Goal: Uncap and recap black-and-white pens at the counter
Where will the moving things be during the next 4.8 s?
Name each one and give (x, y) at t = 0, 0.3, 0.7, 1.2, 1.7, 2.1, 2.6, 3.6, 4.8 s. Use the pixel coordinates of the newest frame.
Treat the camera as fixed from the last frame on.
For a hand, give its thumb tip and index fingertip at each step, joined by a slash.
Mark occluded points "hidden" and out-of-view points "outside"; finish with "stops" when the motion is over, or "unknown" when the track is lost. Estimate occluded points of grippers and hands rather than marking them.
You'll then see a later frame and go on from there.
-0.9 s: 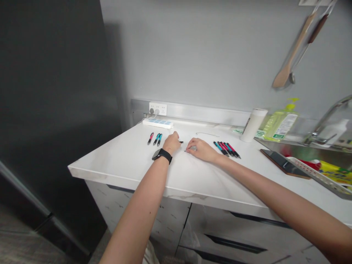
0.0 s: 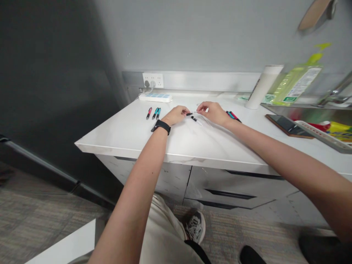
black pen grip and tip section: (189, 114) (190, 114) (191, 115) (189, 112) (189, 113) (190, 113) (191, 114) (185, 115) (182, 120)
thin white ink refill: (195, 112) (196, 113) (197, 111) (199, 111) (201, 111) (203, 112) (209, 100) (186, 106) hidden
left hand: (184, 117)/(190, 115) (185, 117)/(191, 116) (188, 116)/(192, 117) (189, 117)/(188, 114) (189, 118)/(189, 115) (189, 118)/(189, 115) (189, 119)/(191, 116) (186, 118)/(183, 111) (180, 116)/(181, 118)
right hand: (198, 112)/(197, 113) (198, 113)/(196, 114) (197, 110)/(196, 109) (208, 123)/(209, 124) (210, 119)/(207, 117) (202, 112)/(197, 108) (202, 99)/(199, 108) (207, 124)/(201, 124) (201, 116)/(199, 113)

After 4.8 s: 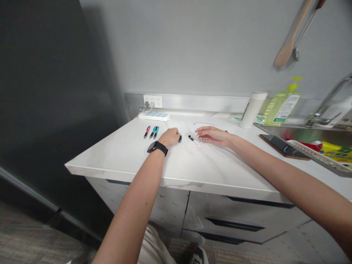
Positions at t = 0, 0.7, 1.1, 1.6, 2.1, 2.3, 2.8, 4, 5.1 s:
left hand: (178, 135)/(179, 137) (178, 134)/(178, 137) (178, 135)/(178, 137) (178, 135)/(178, 137) (178, 135)/(179, 137) (178, 135)/(179, 137) (180, 134)/(180, 136) (188, 135)/(188, 137) (192, 132)/(191, 132)

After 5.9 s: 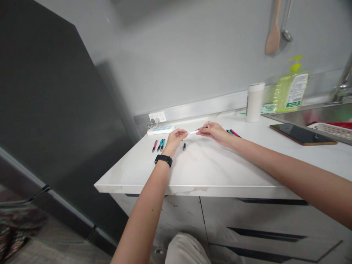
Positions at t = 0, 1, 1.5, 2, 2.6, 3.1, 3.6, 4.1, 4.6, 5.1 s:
white pen barrel with black clip end: (194, 132) (193, 133) (196, 135) (201, 136) (200, 136) (201, 130) (199, 131) (201, 133) (205, 129) (204, 125)
black pen grip and tip section: (184, 147) (184, 147) (184, 147) (184, 147) (183, 143) (181, 138) (182, 139) (183, 139) (195, 138) (198, 138)
left hand: (189, 134)/(186, 134) (188, 133)/(186, 132) (186, 134)/(187, 134) (184, 139)/(183, 139) (184, 145)/(184, 144) (182, 140)/(183, 138) (182, 141)/(185, 139) (184, 141)/(186, 140) (198, 143)/(198, 138) (199, 144)/(198, 139)
right hand: (198, 131)/(204, 129) (197, 134)/(202, 133) (197, 139)/(194, 136) (200, 140)/(197, 136) (199, 140)/(197, 135) (201, 132)/(199, 130) (201, 133)/(198, 131) (202, 136)/(199, 134) (204, 128)/(205, 122) (204, 125)/(204, 119)

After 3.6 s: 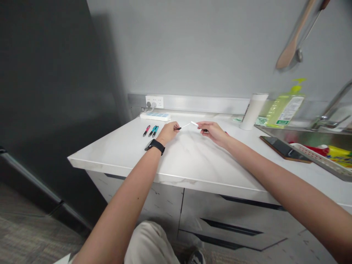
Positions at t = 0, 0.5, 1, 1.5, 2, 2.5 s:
white pen barrel with black clip end: (198, 125) (198, 128) (203, 125) (204, 121) (202, 122) (200, 124)
black pen grip and tip section: (178, 129) (179, 129) (193, 132) (196, 132) (194, 132) (191, 135)
left hand: (177, 132)/(180, 131) (179, 132)/(182, 131) (194, 137)/(195, 132) (195, 138)/(194, 133) (194, 137)/(189, 136) (189, 137)/(190, 137)
right hand: (199, 128)/(196, 125) (199, 131)/(196, 129) (203, 123)/(205, 118) (204, 120)/(206, 114) (203, 123)/(205, 117) (200, 125)/(203, 118)

